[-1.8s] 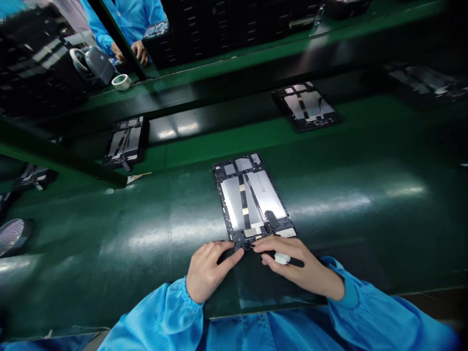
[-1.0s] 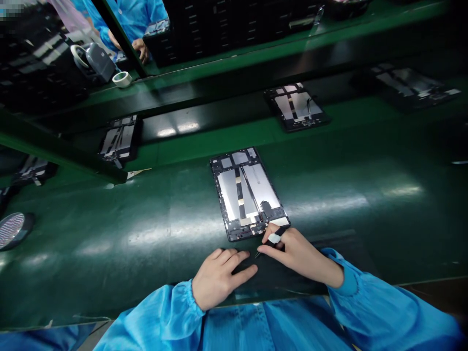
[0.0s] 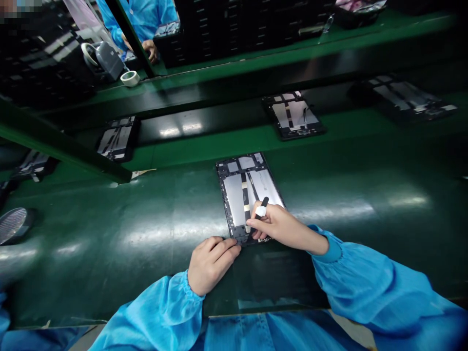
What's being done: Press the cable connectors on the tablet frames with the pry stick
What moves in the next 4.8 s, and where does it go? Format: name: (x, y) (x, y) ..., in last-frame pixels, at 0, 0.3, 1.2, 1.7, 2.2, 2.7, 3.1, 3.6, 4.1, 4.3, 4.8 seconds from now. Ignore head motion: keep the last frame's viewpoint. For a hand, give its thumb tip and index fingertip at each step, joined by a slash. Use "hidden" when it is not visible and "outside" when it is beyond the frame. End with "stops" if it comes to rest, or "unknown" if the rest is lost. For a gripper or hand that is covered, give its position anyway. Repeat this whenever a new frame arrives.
black pry stick with white band: (260, 212) (260, 212) (278, 218) (277, 218) (274, 219) (274, 204) (294, 164) (286, 145) (312, 229) (306, 242) (266, 247)
black tablet frame with silver panels: (250, 197) (250, 197) (250, 197) (250, 197) (250, 195) (235, 196) (189, 125) (177, 129) stops
black tablet frame with silver panels and looped cable: (293, 115) (293, 115) (293, 115) (293, 115) (293, 115) (293, 115) (293, 115) (253, 130) (257, 203) stops
left hand: (235, 252)/(240, 248) (235, 251)/(240, 247) (231, 252)/(243, 244) (232, 251)/(245, 243) (241, 250)/(249, 240) (245, 250)/(247, 235) (195, 154)/(198, 142) (226, 155)/(228, 139) (232, 252)/(236, 229) (238, 248)/(240, 240) (246, 249)/(246, 248)
right hand: (246, 222)/(252, 223) (245, 222)/(251, 224) (261, 223)/(267, 229) (260, 222)/(266, 229) (259, 222)/(266, 229) (267, 197)/(263, 203) (287, 157)/(283, 148) (278, 143)/(276, 136) (299, 231)/(293, 215) (284, 236)/(278, 224) (255, 242)/(248, 242)

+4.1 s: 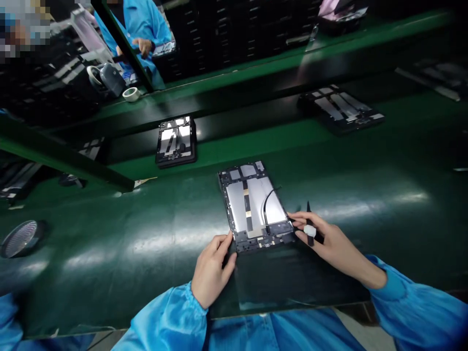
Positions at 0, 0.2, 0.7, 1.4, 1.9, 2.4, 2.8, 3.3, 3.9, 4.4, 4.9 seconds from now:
black pry stick with white band: (310, 228) (305, 241) (266, 249) (260, 254) (289, 253) (289, 256) (285, 258) (293, 253) (292, 240) (261, 217) (261, 219)
left hand: (233, 255)/(236, 232) (239, 251)/(240, 243) (246, 251)/(247, 250) (234, 259)/(245, 248) (237, 260)/(248, 248) (237, 259)/(248, 249) (234, 262)/(246, 252) (245, 282)/(258, 276) (251, 287)/(263, 282) (238, 258)/(243, 253) (238, 258)/(243, 253)
right hand: (297, 231)/(292, 215) (282, 237)/(276, 225) (255, 244)/(248, 244) (261, 247)/(242, 243) (267, 248)/(251, 236) (271, 252)/(262, 250) (268, 254)/(259, 251) (270, 258)/(269, 260) (270, 244)/(274, 253) (247, 230)/(253, 232) (247, 231)/(251, 233)

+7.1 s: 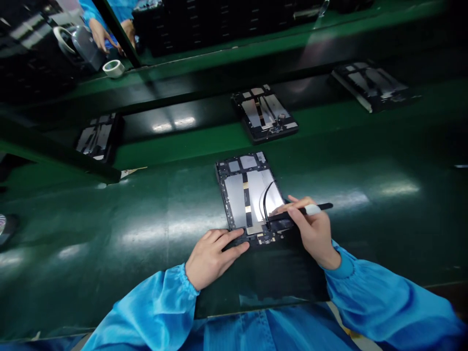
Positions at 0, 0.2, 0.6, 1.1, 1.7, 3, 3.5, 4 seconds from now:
black pry stick with white band: (301, 212) (268, 208) (300, 156) (292, 143) (317, 232) (260, 244) (256, 237) (259, 239)
black tablet frame with silver panels and looped cable: (252, 197) (228, 201) (175, 123) (160, 115) stops
black tablet frame with silver panels: (265, 112) (265, 112) (265, 112) (253, 127) (257, 200) (251, 193) stops
left hand: (240, 255)/(247, 247) (243, 249)/(245, 234) (180, 155)/(186, 143) (226, 155)/(227, 140) (246, 250)/(243, 229) (233, 256)/(246, 242) unknown
right hand: (284, 209)/(283, 217) (259, 205)/(256, 212) (291, 149)/(288, 142) (280, 138)/(284, 128) (291, 232)/(287, 212) (257, 241)/(240, 232) (251, 235)/(236, 221) (257, 237)/(239, 225)

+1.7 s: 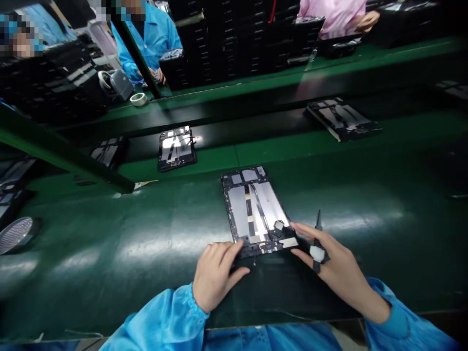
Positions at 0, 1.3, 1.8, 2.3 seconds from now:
black pry stick with white band: (317, 248) (261, 258) (258, 251) (261, 252)
left hand: (247, 264)/(245, 242) (235, 268)/(248, 255) unknown
right hand: (292, 247)/(288, 226) (259, 255)/(241, 244) (253, 249)/(238, 234) (259, 250)/(241, 237)

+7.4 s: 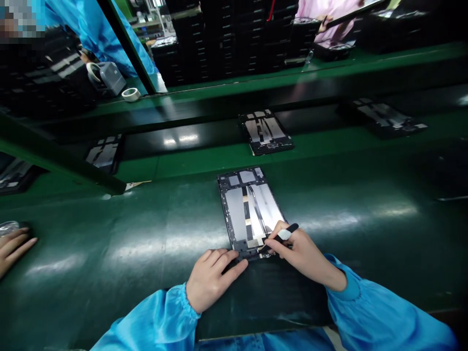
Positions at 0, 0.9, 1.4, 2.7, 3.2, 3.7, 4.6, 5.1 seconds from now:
black pry stick with white band: (282, 236) (280, 238) (292, 232) (264, 154) (267, 191) (272, 263) (255, 257) (286, 260)
black tablet frame with silver panels: (265, 132) (265, 132) (265, 132) (241, 142) (245, 209) (255, 213) stops
left hand: (234, 268)/(245, 261) (234, 267)/(246, 259) (232, 268)/(245, 259) (230, 169)/(225, 155) (246, 255)/(240, 242) (246, 259)/(243, 255) (227, 264)/(239, 254) (230, 262)/(243, 252)
right hand: (264, 239)/(270, 244) (263, 240)/(267, 247) (273, 230)/(278, 238) (259, 152)/(263, 145) unknown

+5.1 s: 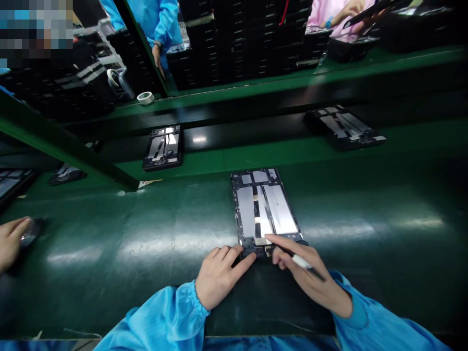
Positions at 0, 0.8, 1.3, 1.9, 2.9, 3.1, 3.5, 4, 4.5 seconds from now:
black pry stick with white band: (301, 261) (297, 263) (273, 257) (296, 257) (300, 258) (294, 254) (294, 248) (298, 257) (307, 261)
right hand: (277, 253)/(263, 238) (277, 256)/(266, 252) (262, 252)/(249, 245) (277, 254)/(268, 250) (280, 253)/(271, 252) (275, 253)/(269, 252) (274, 249)/(270, 252) (276, 254)/(270, 253) (284, 252)/(280, 254)

